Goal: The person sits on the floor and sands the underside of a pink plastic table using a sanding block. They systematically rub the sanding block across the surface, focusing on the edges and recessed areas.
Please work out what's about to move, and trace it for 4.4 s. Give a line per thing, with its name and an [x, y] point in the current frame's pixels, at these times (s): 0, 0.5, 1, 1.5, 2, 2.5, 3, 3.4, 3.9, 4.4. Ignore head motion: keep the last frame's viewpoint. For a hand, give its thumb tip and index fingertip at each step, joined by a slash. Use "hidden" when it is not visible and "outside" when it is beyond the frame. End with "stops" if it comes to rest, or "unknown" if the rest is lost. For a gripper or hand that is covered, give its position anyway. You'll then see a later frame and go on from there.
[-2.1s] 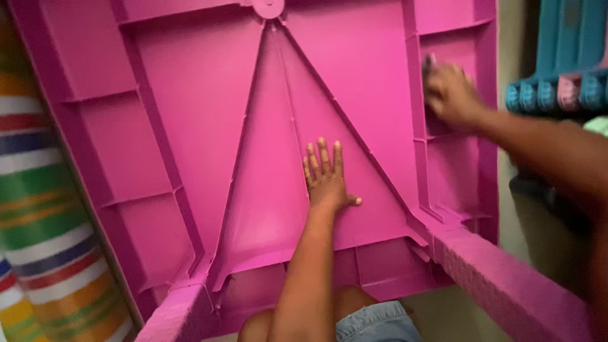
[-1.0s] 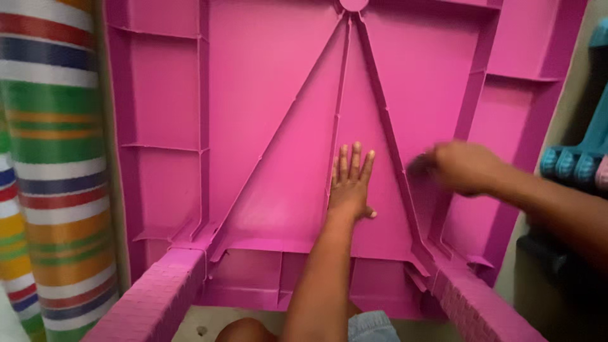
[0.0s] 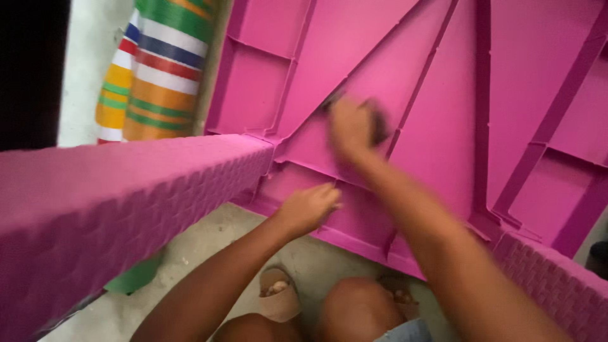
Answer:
dark brown sanding cloth: [366, 118] [334, 245] outside outside outside outside outside outside outside outside
left hand: [341, 209]/[332, 202] [330, 250]/[324, 230] outside/[339, 336] outside outside/[425, 293] [442, 106]/[441, 85] outside outside [470, 67]/[443, 58] outside
right hand: [341, 113]/[343, 112] [337, 217]/[332, 218] [368, 320]/[362, 309] outside outside outside outside outside outside outside

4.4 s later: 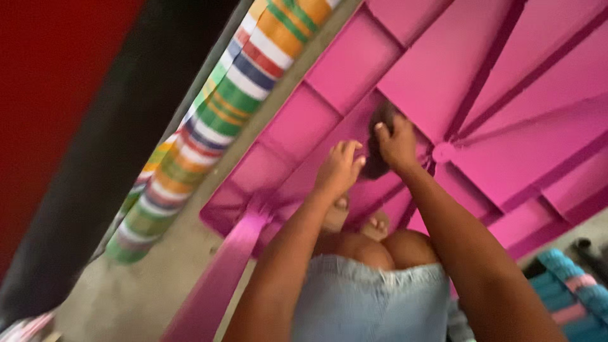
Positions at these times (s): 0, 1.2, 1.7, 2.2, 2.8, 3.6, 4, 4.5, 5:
dark brown sanding cloth: [378, 141] [366, 138] [402, 143] [314, 185] [302, 177] [269, 193] [240, 225] [214, 195] [211, 194]
left hand: [364, 161]/[359, 145] [372, 144]/[364, 119] [392, 169]/[414, 160] [306, 209]/[322, 189] [305, 193]/[313, 177] [274, 206]/[273, 190] [261, 216]/[255, 213] [236, 190]/[217, 194] [236, 191]/[216, 183]
right hand: [376, 127]/[388, 116] [426, 155]/[422, 141] [423, 145]/[421, 136] [422, 149]/[420, 130] [364, 154]/[360, 146] [314, 183]/[306, 178] [309, 181]/[305, 177] [305, 166]/[299, 161] [311, 163]/[306, 158]

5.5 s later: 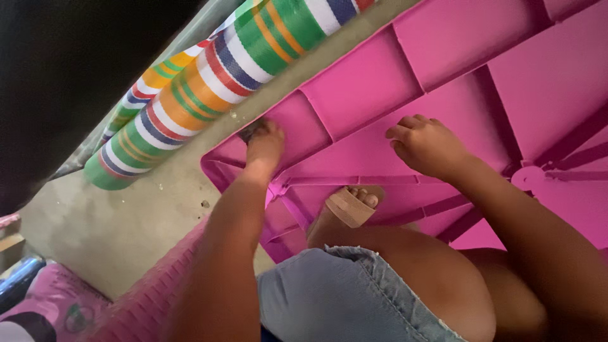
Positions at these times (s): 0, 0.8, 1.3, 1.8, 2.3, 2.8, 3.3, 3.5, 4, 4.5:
dark brown sanding cloth: [255, 131] [250, 123] [240, 128] [226, 126] [251, 128] [245, 127] [242, 126] [223, 130] [261, 142] [289, 136]
left hand: [274, 137]/[272, 129] [246, 151]/[265, 135] [244, 144]/[242, 144] [215, 139]/[224, 130] [240, 133]/[240, 129] [245, 135]/[243, 135] [240, 139]/[237, 139] [230, 132]/[225, 131] [274, 153]/[286, 148] [284, 154]/[288, 139]
right hand: [396, 146]/[391, 139] [316, 138]/[312, 131] [336, 142]/[334, 137] [340, 140]/[338, 134] [345, 139]/[343, 133] [347, 139]/[343, 133] [346, 140]/[342, 133] [345, 142]/[340, 136] [350, 134]/[348, 127] [356, 129]/[355, 123]

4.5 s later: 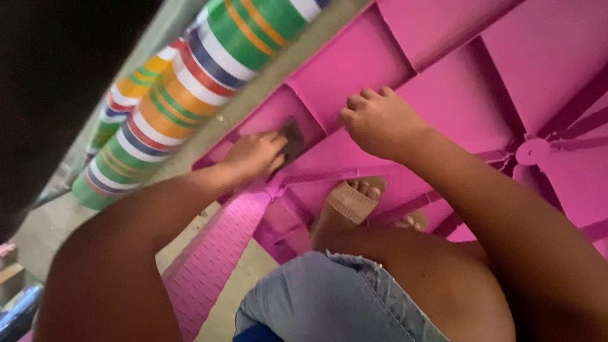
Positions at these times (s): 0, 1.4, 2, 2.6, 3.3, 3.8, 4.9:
dark brown sanding cloth: [287, 141] [290, 115] [306, 127] [349, 87] [312, 131] [453, 179] [423, 163]
left hand: [283, 159]/[286, 144] [297, 111]/[290, 100] [300, 122]/[301, 106] [351, 95]/[359, 88] [303, 140]/[310, 136] [446, 197]/[448, 183] [424, 154]/[418, 141]
right hand: [355, 126]/[353, 120] [364, 128]/[360, 121] [381, 118]/[382, 110] [388, 111]/[394, 104] [439, 138]/[437, 130] [452, 211]/[466, 193] [410, 215]/[424, 215]

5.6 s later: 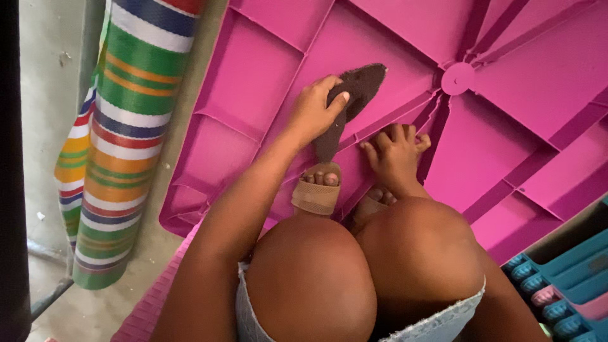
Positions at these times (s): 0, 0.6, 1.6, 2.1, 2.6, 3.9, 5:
dark brown sanding cloth: [350, 100] [354, 117] [337, 119] [329, 115] [328, 119] [332, 104] [410, 135]
left hand: [347, 93]/[341, 80] [360, 118]/[352, 107] [336, 118]/[329, 109] [328, 111]/[320, 104] [328, 111]/[319, 103] [333, 105]/[324, 96] [412, 156]/[425, 148]
right hand: [365, 145]/[377, 138] [348, 158]/[359, 144] [366, 137]/[382, 123] [371, 142]/[386, 127] [355, 145]/[389, 114] [367, 138]/[369, 134] [453, 181]/[456, 173]

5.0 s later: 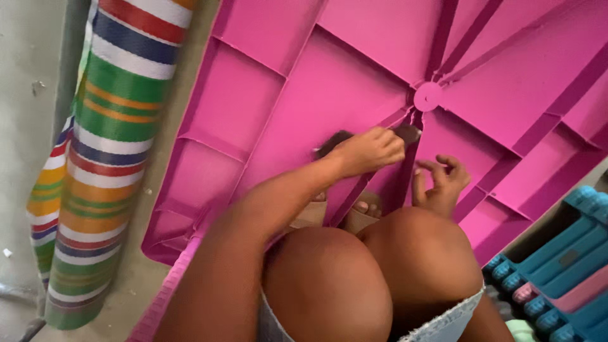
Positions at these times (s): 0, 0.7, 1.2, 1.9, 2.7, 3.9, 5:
dark brown sanding cloth: [375, 139] [357, 142] [358, 113] [343, 129] [350, 128] [347, 157] [268, 176]
left hand: [379, 157]/[389, 149] [347, 157]/[354, 137] [289, 140]/[281, 120] [292, 133]/[284, 113] [294, 139]/[287, 120] [288, 141]/[280, 122] [174, 142]/[170, 136]
right hand: [417, 171]/[419, 162] [360, 151]/[371, 143] [341, 130]/[351, 95] [333, 126]/[328, 83] [350, 123]/[347, 97] [357, 171]/[343, 153] [290, 197]/[264, 184]

